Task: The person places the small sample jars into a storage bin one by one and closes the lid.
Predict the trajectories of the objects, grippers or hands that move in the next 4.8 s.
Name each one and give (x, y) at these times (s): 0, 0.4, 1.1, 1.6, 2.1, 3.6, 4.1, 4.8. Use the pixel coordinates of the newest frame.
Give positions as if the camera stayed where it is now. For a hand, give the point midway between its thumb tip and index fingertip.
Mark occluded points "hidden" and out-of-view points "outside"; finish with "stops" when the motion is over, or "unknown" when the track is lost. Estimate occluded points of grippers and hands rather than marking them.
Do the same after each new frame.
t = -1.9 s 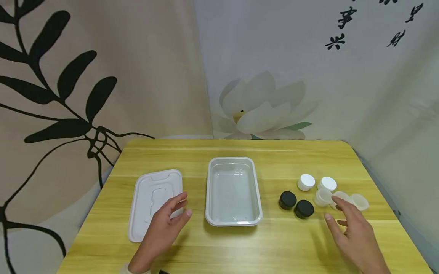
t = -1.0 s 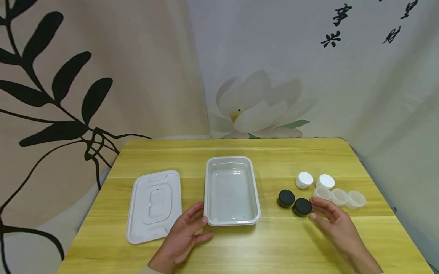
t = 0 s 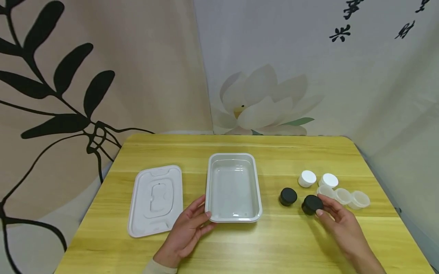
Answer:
small black jar: (312, 205) (310, 190) (242, 166) (226, 167) (221, 173) stops
right hand: (312, 202) (310, 188) (241, 163) (224, 164) (222, 169) (281, 179) (292, 188) (283, 194)

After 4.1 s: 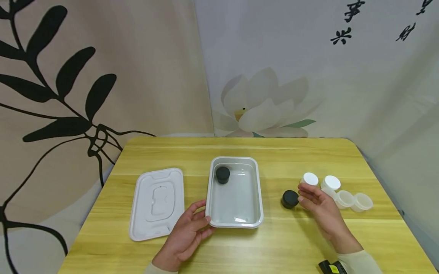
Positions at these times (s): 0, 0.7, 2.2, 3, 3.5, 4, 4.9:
small black jar: (290, 199) (288, 200) (229, 175) (220, 188) stops
right hand: (294, 190) (285, 196) (227, 172) (217, 186) (218, 186) (221, 181) (305, 183)

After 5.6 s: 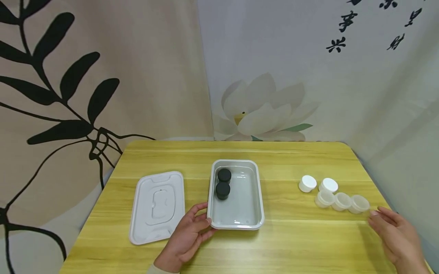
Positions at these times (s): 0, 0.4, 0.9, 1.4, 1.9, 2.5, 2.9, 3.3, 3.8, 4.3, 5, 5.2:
small translucent jar: (359, 204) (359, 204) (360, 204) (359, 203) (369, 194) (318, 174) (263, 178) (230, 192) (223, 199) (222, 203) stops
right hand: (368, 205) (368, 202) (358, 201) (356, 199) (369, 188) (315, 173) (260, 175) (228, 189) (218, 197) (219, 201) (220, 200) (221, 197)

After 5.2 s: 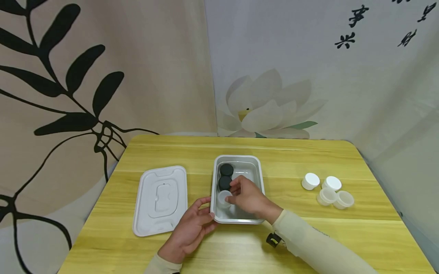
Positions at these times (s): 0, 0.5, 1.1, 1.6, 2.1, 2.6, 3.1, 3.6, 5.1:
small translucent jar: (344, 200) (344, 200) (344, 200) (344, 200) (344, 199) (347, 200) (350, 192) (308, 180) (225, 204)
right hand: (224, 193) (245, 178) (328, 177) (353, 195) (341, 197) (344, 197) (346, 190) (305, 177) (221, 202)

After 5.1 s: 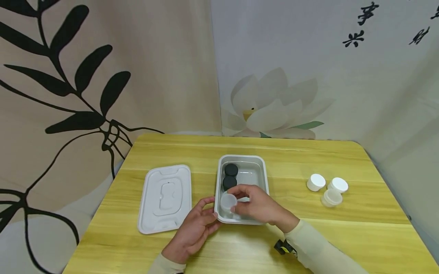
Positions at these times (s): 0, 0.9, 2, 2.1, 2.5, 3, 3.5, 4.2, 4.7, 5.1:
right hand: (225, 201) (223, 209) (227, 202) (229, 197) (247, 182) (292, 174) (337, 181) (333, 193) (326, 195) (324, 193)

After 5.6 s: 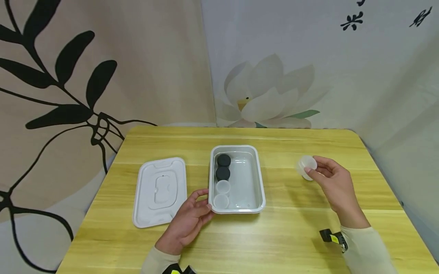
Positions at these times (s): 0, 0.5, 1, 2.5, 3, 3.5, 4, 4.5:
small translucent jar: (307, 164) (267, 153) (243, 155) (235, 161) stops
right hand: (304, 164) (263, 151) (240, 153) (232, 158) (238, 152) (279, 147) (313, 162) (309, 167)

